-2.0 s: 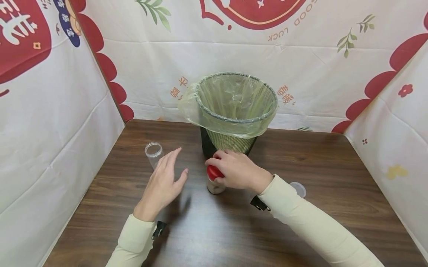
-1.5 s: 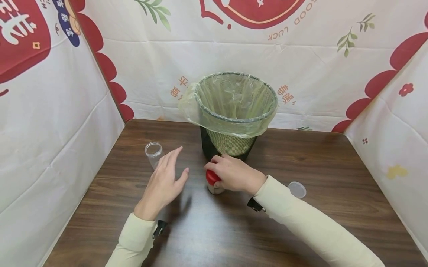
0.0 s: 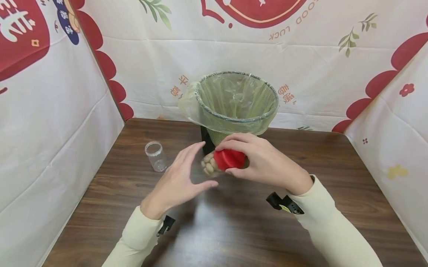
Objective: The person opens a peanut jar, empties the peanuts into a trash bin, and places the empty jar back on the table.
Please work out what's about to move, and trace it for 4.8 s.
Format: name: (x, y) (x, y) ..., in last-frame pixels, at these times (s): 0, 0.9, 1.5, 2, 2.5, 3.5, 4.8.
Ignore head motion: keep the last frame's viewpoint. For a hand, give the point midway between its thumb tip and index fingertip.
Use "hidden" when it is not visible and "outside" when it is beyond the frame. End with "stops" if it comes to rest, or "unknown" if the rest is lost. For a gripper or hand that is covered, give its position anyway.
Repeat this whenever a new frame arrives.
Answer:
clear plastic jar: (213, 163) (223, 165) (225, 162) (226, 162) (224, 161) (225, 162) (220, 154)
red jar lid: (229, 158) (241, 160) (247, 158) (248, 157) (245, 157) (247, 159) (279, 149)
bunch of peanuts: (211, 165) (219, 168) (218, 166) (218, 165) (219, 165) (219, 166) (210, 159)
left hand: (217, 161) (231, 165) (233, 161) (234, 161) (234, 161) (234, 162) (223, 156)
right hand: (229, 162) (241, 164) (250, 165) (252, 164) (250, 154) (251, 156) (282, 149)

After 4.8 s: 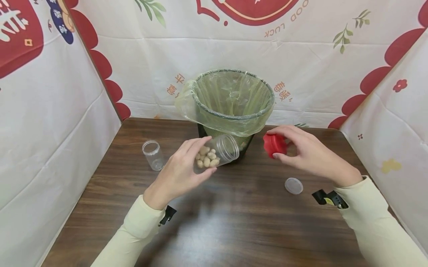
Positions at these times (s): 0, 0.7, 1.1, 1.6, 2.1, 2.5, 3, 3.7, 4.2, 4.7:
clear plastic jar: (217, 152) (217, 151) (216, 151) (211, 146) (207, 127) (205, 109) (207, 90) (206, 57) (202, 72) (203, 64)
red jar lid: (275, 145) (278, 166) (277, 170) stops
bunch of peanuts: (207, 157) (207, 156) (207, 157) (202, 151) (197, 135) (194, 117) (196, 98) (193, 65) (202, 78) (200, 71)
left hand: (219, 154) (219, 153) (219, 153) (214, 148) (210, 130) (209, 111) (210, 93) (206, 57) (204, 67) (204, 57)
right hand: (278, 146) (279, 165) (278, 169) (279, 160) (294, 150) (295, 112) (271, 84) (269, 88) (271, 92) (270, 92)

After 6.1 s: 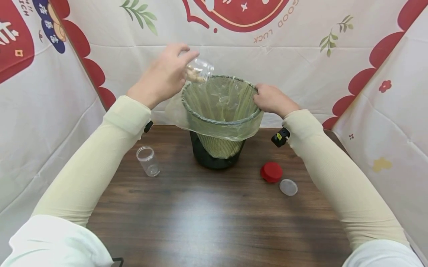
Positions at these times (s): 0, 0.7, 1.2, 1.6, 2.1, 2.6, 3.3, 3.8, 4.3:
clear plastic jar: (196, 70) (198, 72) (198, 72) (201, 60) (198, 70) (200, 59) (201, 73) (201, 69) (201, 60)
bunch of peanuts: (194, 76) (197, 78) (205, 85) (226, 154) stops
left hand: (197, 61) (200, 62) (198, 65) (200, 55) (197, 59) (200, 54) (203, 68) (201, 64) (202, 60)

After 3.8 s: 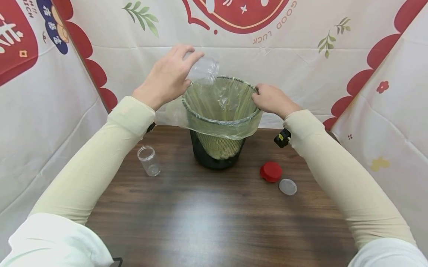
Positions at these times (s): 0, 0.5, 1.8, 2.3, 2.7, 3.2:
clear plastic jar: (201, 70) (201, 61) (163, 67) (157, 114) (173, 148) (174, 162)
left hand: (202, 65) (202, 61) (171, 64) (167, 114) (181, 148) (179, 161)
right hand: (261, 90) (260, 86) (277, 96) (281, 116) (281, 123) (276, 135)

